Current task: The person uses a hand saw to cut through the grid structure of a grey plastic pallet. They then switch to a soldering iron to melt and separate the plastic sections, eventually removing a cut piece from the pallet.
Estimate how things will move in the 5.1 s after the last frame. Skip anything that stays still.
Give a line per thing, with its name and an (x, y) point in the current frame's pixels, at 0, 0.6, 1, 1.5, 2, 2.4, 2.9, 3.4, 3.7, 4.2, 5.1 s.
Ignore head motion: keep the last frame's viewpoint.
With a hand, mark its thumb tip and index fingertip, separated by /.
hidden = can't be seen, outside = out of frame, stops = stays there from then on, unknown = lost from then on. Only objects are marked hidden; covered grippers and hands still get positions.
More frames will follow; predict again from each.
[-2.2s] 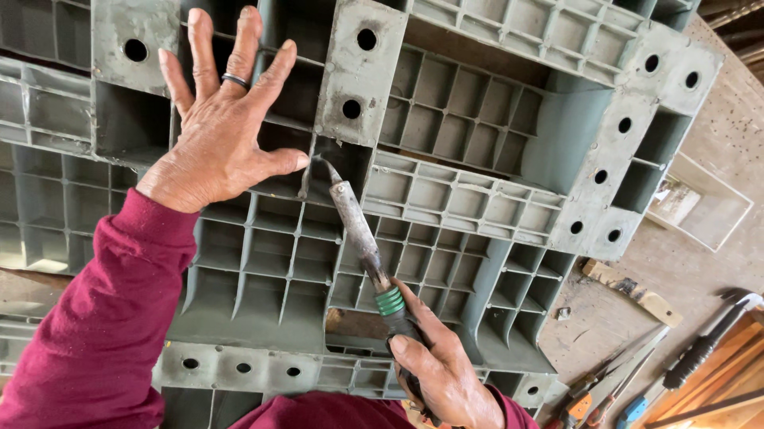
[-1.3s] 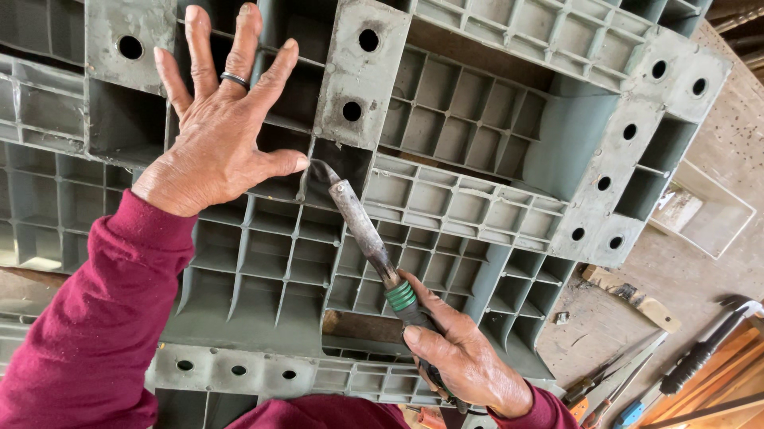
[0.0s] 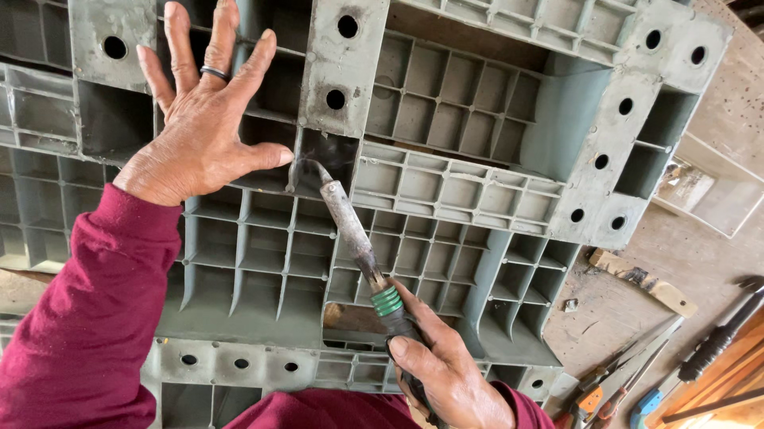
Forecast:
soldering iron with green and black handle: (382, 291) (386, 282) (390, 280) (386, 280) (384, 278) (399, 281) (368, 262) (382, 251) (391, 247) (382, 254) (384, 265)
left hand: (290, 160)/(274, 42) (296, 159)/(279, 41) (295, 157)/(279, 40) (293, 157)/(279, 39) (296, 155)/(277, 35) (289, 137)/(268, 37) (289, 141)/(269, 36) (284, 144)/(274, 39) (280, 147)/(273, 39) (286, 145)/(274, 40) (287, 150)/(275, 41)
right hand: (400, 343)/(392, 290) (406, 330)/(393, 277) (412, 324)/(398, 276) (408, 325)/(395, 275) (392, 327)/(387, 280) (427, 310)/(398, 285) (404, 268)/(376, 281) (421, 253)/(381, 274) (427, 244)/(380, 258) (420, 250)/(369, 268) (422, 259)/(374, 283)

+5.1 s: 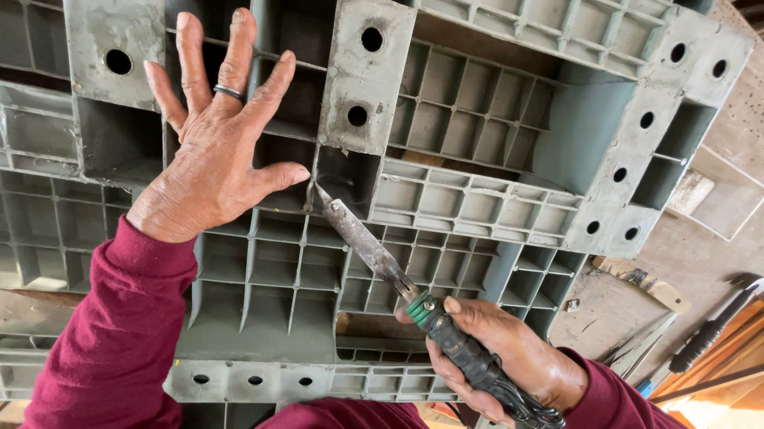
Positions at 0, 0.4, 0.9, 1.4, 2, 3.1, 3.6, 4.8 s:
soldering iron with green and black handle: (414, 299) (411, 288) (424, 280) (442, 278) (430, 270) (435, 325) (422, 333) (402, 326)
left hand: (307, 178)/(295, 69) (304, 176)/(293, 69) (304, 179)/(294, 67) (276, 193)/(244, 132) (281, 254)/(268, 232) (403, 367)/(439, 323) (431, 382)/(432, 357) (418, 381)/(437, 340)
right hand: (455, 294)/(403, 315) (454, 284)/(400, 306) (466, 275)/(410, 299) (451, 324)/(461, 263) (438, 311)/(445, 246) (467, 343)/(444, 329) (469, 333)/(434, 362) (443, 332)/(403, 373)

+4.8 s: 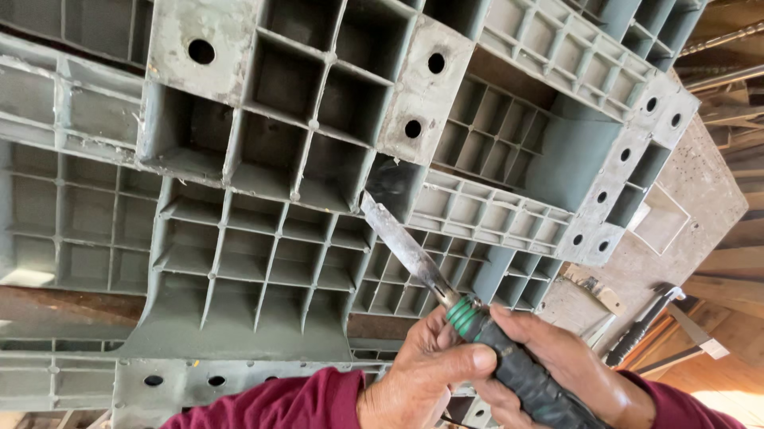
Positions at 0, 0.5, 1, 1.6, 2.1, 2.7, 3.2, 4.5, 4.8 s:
soldering iron with green and black handle: (457, 306) (457, 299) (454, 304) (457, 293) (472, 292) (452, 338) (456, 302) (488, 260) (430, 292)
left hand: (485, 354)/(490, 318) (484, 350)/(489, 314) (486, 353)/(491, 311) (488, 340)/(487, 305) (498, 338)/(502, 303) (476, 379)/(478, 328) (454, 329)/(457, 325) (488, 284)/(498, 282) (422, 315)/(441, 313)
right hand: (499, 309)/(462, 350) (499, 304)/(471, 351) (501, 307)/(483, 357) (502, 296)/(473, 347) (514, 294)/(490, 338) (505, 338)/(458, 329) (463, 342)/(470, 291) (498, 310)/(513, 245) (436, 384)/(460, 310)

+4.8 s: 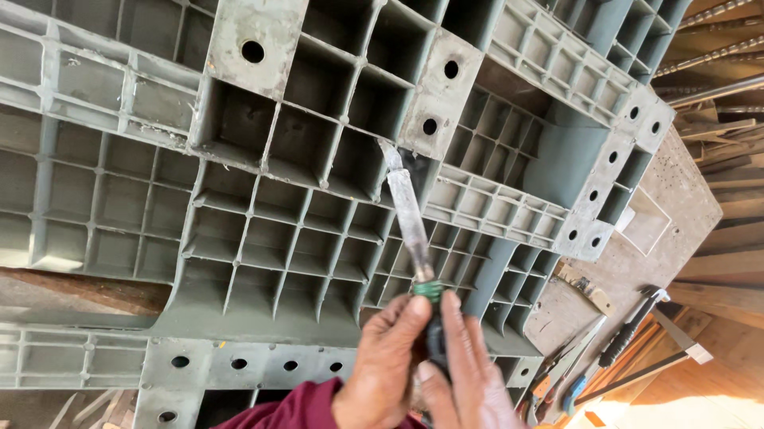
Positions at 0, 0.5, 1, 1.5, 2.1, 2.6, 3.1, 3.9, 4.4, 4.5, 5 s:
soldering iron with green and black handle: (425, 281) (343, 266) (312, 257) (283, 228) (294, 214) (285, 207) (289, 214) (284, 236) (270, 267) (269, 273) (274, 278)
left hand: (418, 301)/(435, 301) (374, 305)/(357, 306) (312, 302)/(294, 282) (261, 256)/(242, 282) (277, 245)/(245, 274) (257, 227)/(242, 264) (257, 232)/(242, 273) (261, 261)/(236, 297) (246, 286)/(229, 322) (243, 291)/(233, 324) (257, 288)/(259, 320)
right hand: (430, 367)/(453, 297) (372, 377)/(373, 317) (439, 168)/(441, 159) (440, 154)/(441, 144) (442, 152)/(444, 142) (441, 152)/(441, 142) (425, 141)/(430, 107) (421, 128)/(430, 96) stops

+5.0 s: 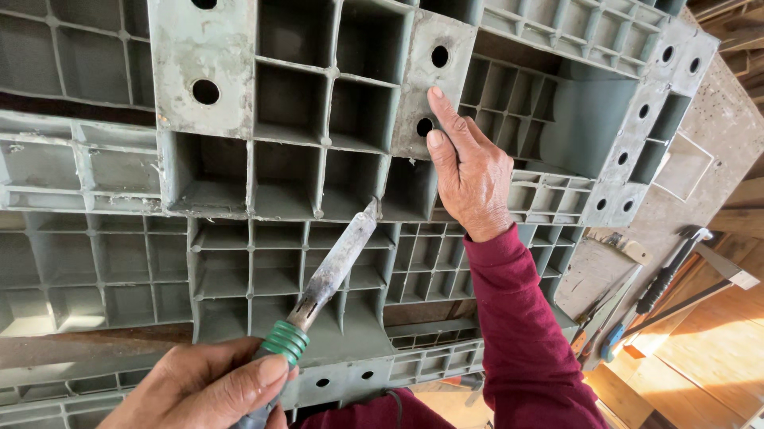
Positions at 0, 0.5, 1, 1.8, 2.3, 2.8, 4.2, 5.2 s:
soldering iron with green and black handle: (294, 327) (290, 321) (312, 306) (324, 329) (322, 327) (327, 329) (318, 275) (387, 303)
left hand: (277, 352)/(286, 369) (269, 355)/(268, 379) (305, 348)/(285, 381) (321, 388)/(315, 395) (314, 380)/(304, 400) (323, 390)/(308, 401) (315, 340)/(297, 359) (399, 373)/(358, 316)
right hand: (430, 132)/(437, 89) (428, 129)/(434, 87) (429, 144)/(436, 99) (429, 142)/(437, 100) (431, 143)/(440, 100) (428, 139)/(436, 98) (419, 156)/(419, 121) (418, 357)/(397, 309)

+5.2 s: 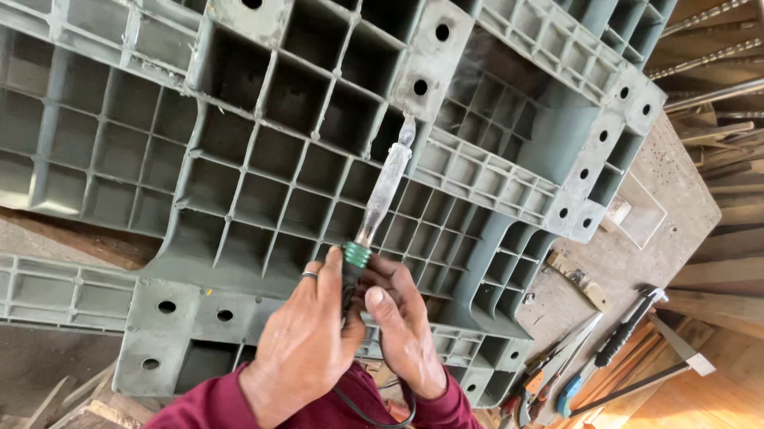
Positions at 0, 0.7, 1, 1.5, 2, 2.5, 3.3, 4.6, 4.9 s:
soldering iron with green and black handle: (359, 247) (425, 250) (414, 247) (439, 231) (449, 226) (446, 235) (447, 236) (470, 203) (458, 196)
left hand: (356, 316)/(331, 250) outside/(413, 412) outside/(423, 404) (325, 237)/(313, 201) (337, 308)/(331, 286) (310, 226)/(310, 207) (330, 100)/(342, 47) (323, 88)/(346, 39) (311, 73)/(335, 20)
right hand: (378, 298)/(366, 264) (418, 268)/(417, 244) (412, 268)/(412, 243) (446, 254)/(444, 222) (456, 246)/(450, 218) (452, 255)/(453, 220) (455, 254)/(457, 223) (523, 231)/(486, 184) (527, 233)/(466, 181)

